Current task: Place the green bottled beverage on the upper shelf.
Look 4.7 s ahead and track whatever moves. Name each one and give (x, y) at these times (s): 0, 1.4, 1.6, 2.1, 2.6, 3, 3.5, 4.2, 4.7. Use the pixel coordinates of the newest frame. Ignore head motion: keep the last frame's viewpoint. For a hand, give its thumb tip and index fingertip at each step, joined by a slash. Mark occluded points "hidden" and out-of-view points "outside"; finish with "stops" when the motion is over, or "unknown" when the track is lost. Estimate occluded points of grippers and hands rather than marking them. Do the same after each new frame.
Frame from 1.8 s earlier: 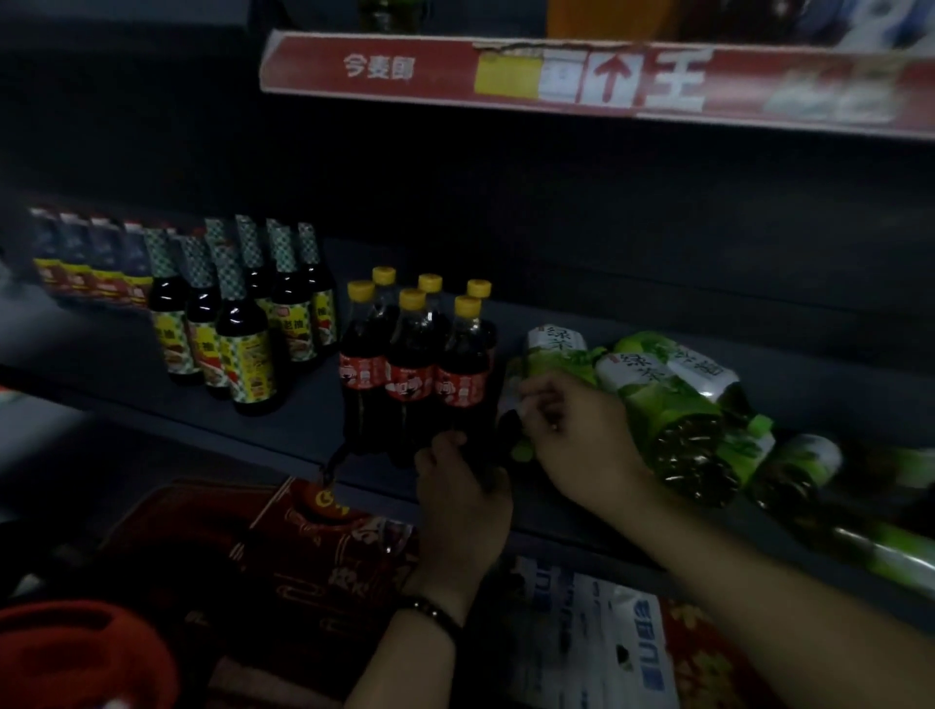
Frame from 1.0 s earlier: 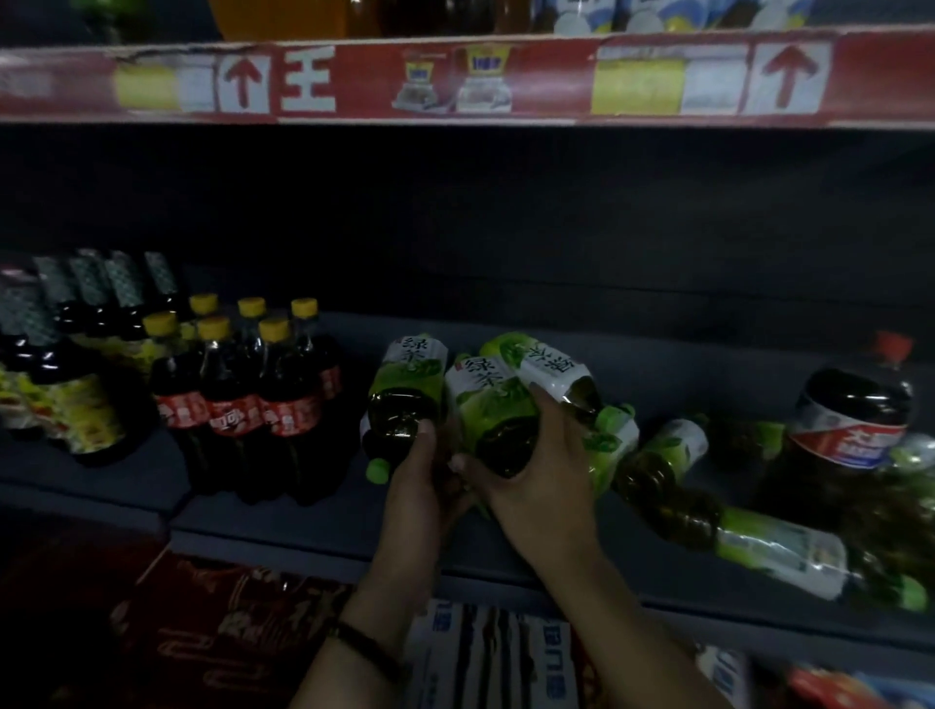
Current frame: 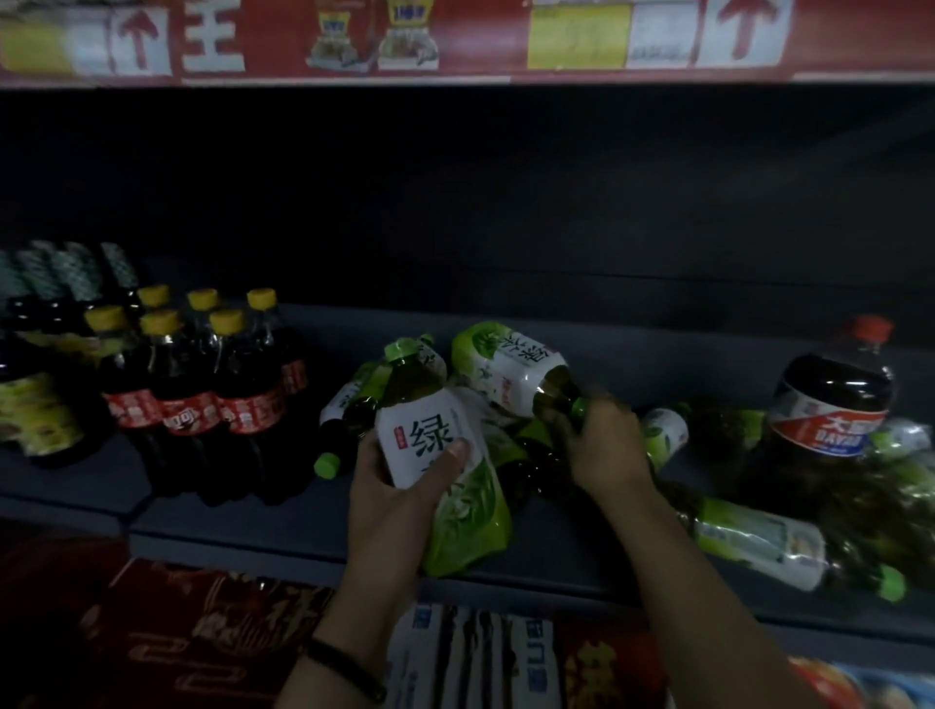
large green tea bottle: (438, 460) outside outside outside stops
large green tea bottle: (507, 446) hidden hidden hidden hidden (481, 445) (470, 448) (665, 590) hidden

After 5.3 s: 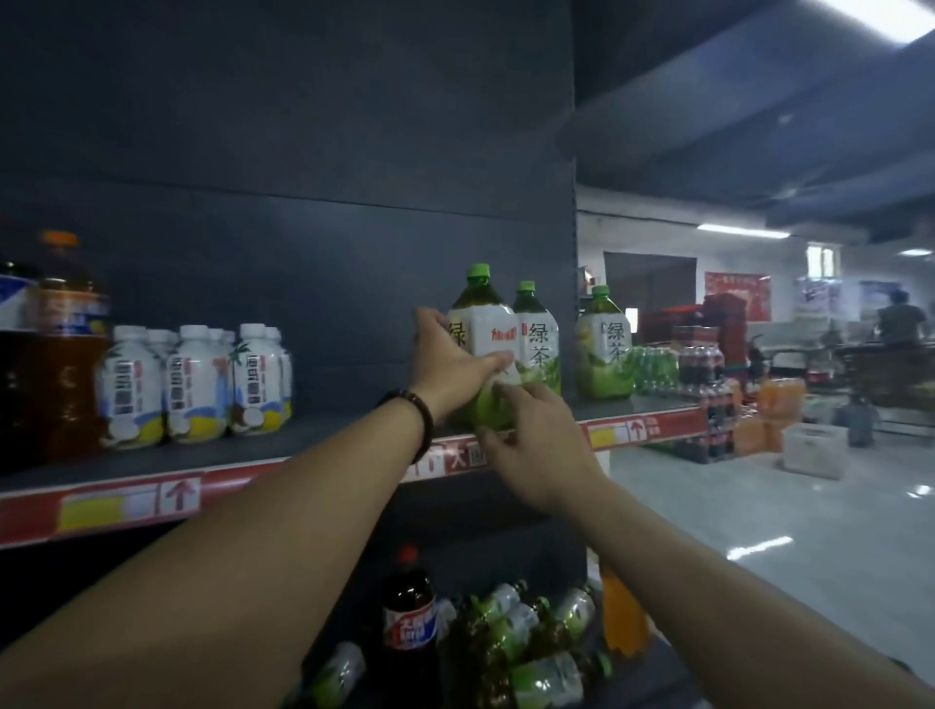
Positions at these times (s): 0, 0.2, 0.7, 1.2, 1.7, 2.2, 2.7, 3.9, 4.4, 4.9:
large green tea bottle: (482, 348) (476, 351) (459, 348) stops
large green tea bottle: (145, 689) (145, 689) (145, 689) (145, 689) (145, 689) outside outside (503, 345) stops
left hand: (509, 358)/(452, 325) (490, 363)/(451, 345) (395, 423)/(420, 417) outside outside outside outside (493, 391)/(481, 367) (273, 503)/(273, 496) outside
right hand: (481, 427)/(499, 384) (479, 433)/(493, 426) (445, 503)/(444, 492) outside outside/(232, 702) outside outside (502, 410)/(540, 378) (390, 524)/(397, 521) outside

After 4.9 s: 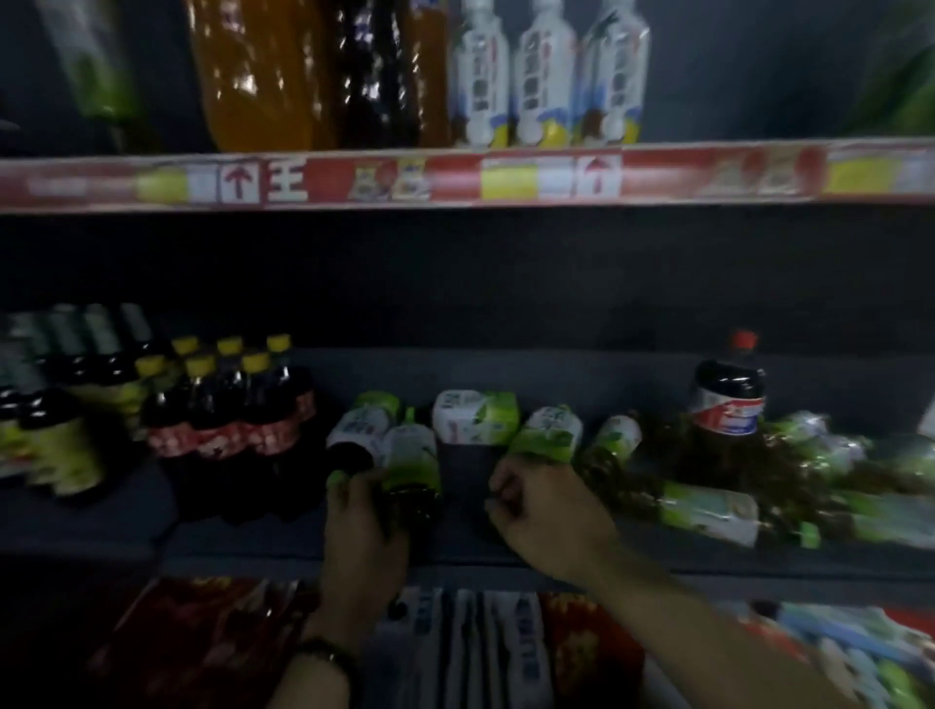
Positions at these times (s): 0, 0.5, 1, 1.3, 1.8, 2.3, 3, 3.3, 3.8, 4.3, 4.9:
large green tea bottle: (411, 465) (409, 465) (446, 514) (523, 519) outside outside outside stops
large green tea bottle: (545, 439) (545, 439) (545, 439) (545, 439) (545, 439) (545, 439) (545, 439) (545, 439) (545, 439) (548, 467) (553, 523)
left hand: (392, 513)/(388, 487) (365, 487)/(397, 486) (426, 487)/(456, 514) (513, 502)/(504, 477) outside outside (820, 98)/(911, 78) (488, 443)/(525, 435) (479, 486)/(482, 466) (498, 471)/(517, 478) (539, 508)/(555, 542)
right hand: (488, 498)/(492, 486) (381, 525)/(429, 446) (467, 530)/(488, 487) (562, 550)/(572, 490) outside outside (933, 214)/(931, 201) (656, 440)/(659, 432) (543, 518)/(556, 465) (540, 505)/(569, 464) (553, 574)/(589, 493)

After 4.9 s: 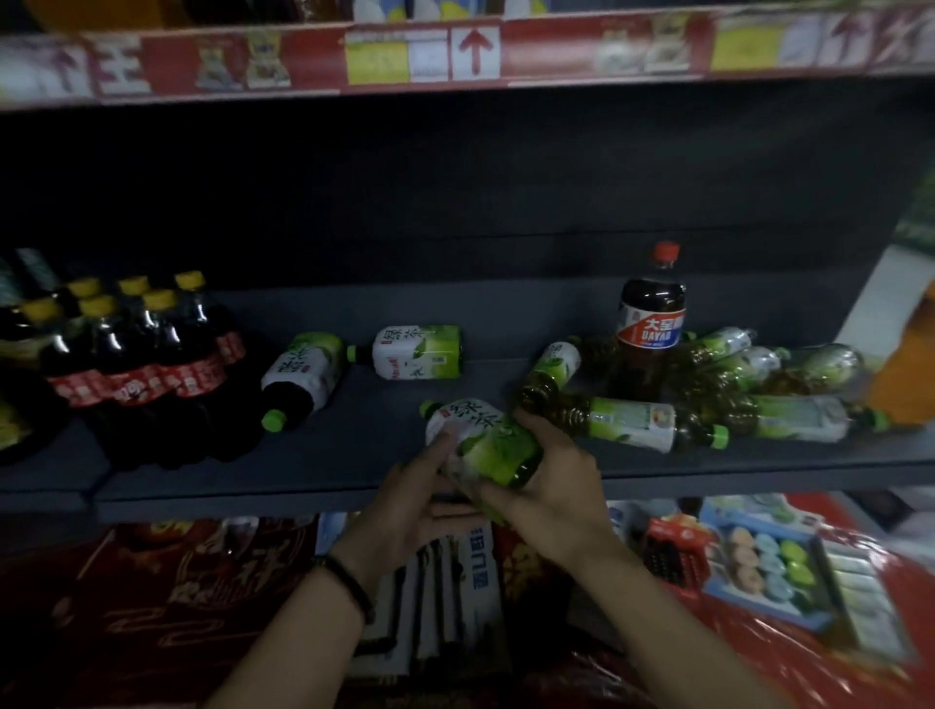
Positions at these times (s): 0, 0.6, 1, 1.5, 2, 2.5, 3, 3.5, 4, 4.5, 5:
large green tea bottle: (484, 443) (760, 251) outside outside outside stops
large green tea bottle: (301, 379) (301, 379) (301, 379) (301, 379) (301, 379) (301, 379) (296, 371) (300, 375) (314, 430) (596, 299) outside
left hand: (460, 426)/(480, 458) outside/(778, 152) outside outside (616, 106)/(628, 100) (306, 451)/(308, 436) (280, 449)/(306, 431) (275, 450)/(291, 430) (375, 485)/(331, 413) (647, 310)/(590, 295) outside
right hand: (470, 483)/(510, 410) (840, 403)/outside outside outside (748, 122)/(744, 130) (383, 414)/(402, 414) (317, 436)/(280, 377) (346, 448)/(324, 416) (313, 391)/(306, 375) (697, 58)/(635, 116) outside

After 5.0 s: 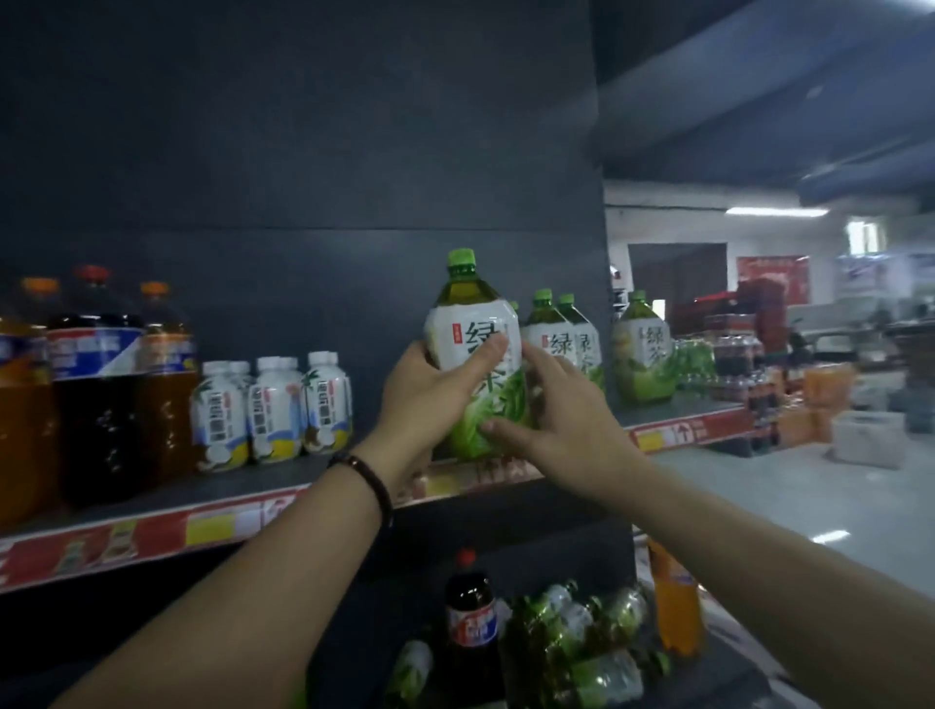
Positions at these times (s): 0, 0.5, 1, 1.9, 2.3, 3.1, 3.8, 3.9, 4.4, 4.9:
large green tea bottle: (475, 358) (494, 368) stops
large green tea bottle: hidden hidden hidden (242, 701) (243, 703) outside (499, 470) (532, 412) (619, 351) (603, 353)
left hand: (505, 338)/(473, 351) (491, 395)/(480, 382) (426, 495)/(428, 490) outside outside outside (538, 514)/(485, 463) (580, 450)/(526, 407) (587, 428)/(576, 408) (578, 436)/(567, 427)
right hand: (481, 425)/(515, 340) (511, 421)/(525, 396) (465, 465)/(468, 464) outside/(245, 684) outside/(259, 673) outside/(275, 703) (483, 603)/(546, 466) (519, 520)/(579, 410) (594, 382)/(661, 324) (620, 416)/(634, 405)

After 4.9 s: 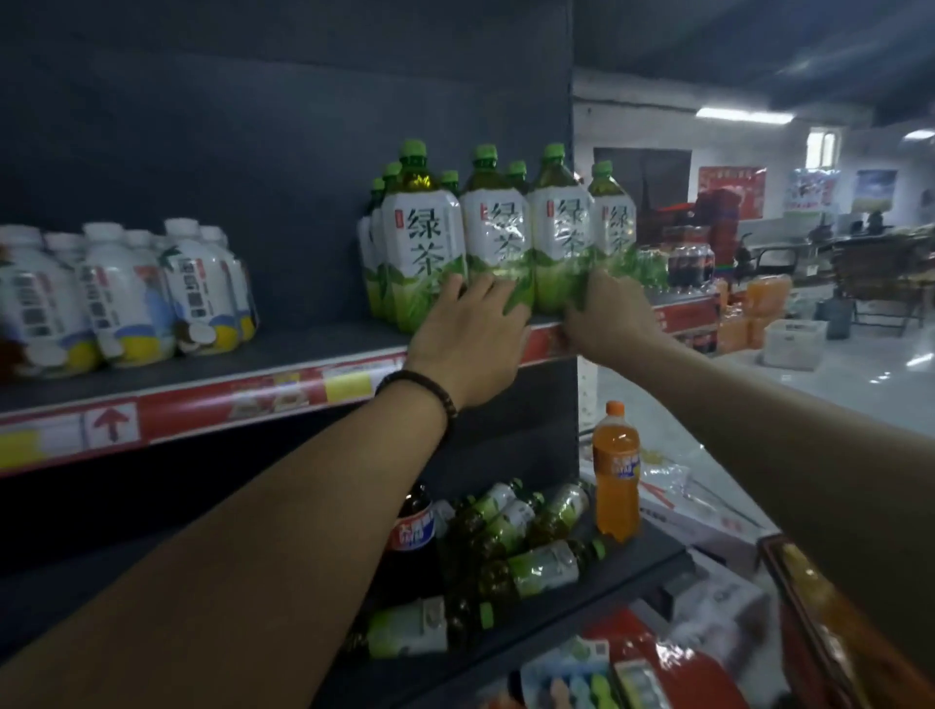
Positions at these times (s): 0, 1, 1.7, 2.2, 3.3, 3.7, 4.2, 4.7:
small green tea bottle: hidden (404, 632) (185, 678) (168, 688) outside hidden outside outside
small green tea bottle: (342, 578) (342, 578) (338, 584) (317, 640) outside outside outside outside
left hand: (523, 325)/(512, 317) (388, 661)/(379, 601) (220, 689)/(202, 660) (194, 676)/(186, 667) unknown
right hand: (575, 304)/(591, 292) (421, 663)/(434, 592) (281, 653)/(307, 584) (292, 693)/(344, 617) outside unknown

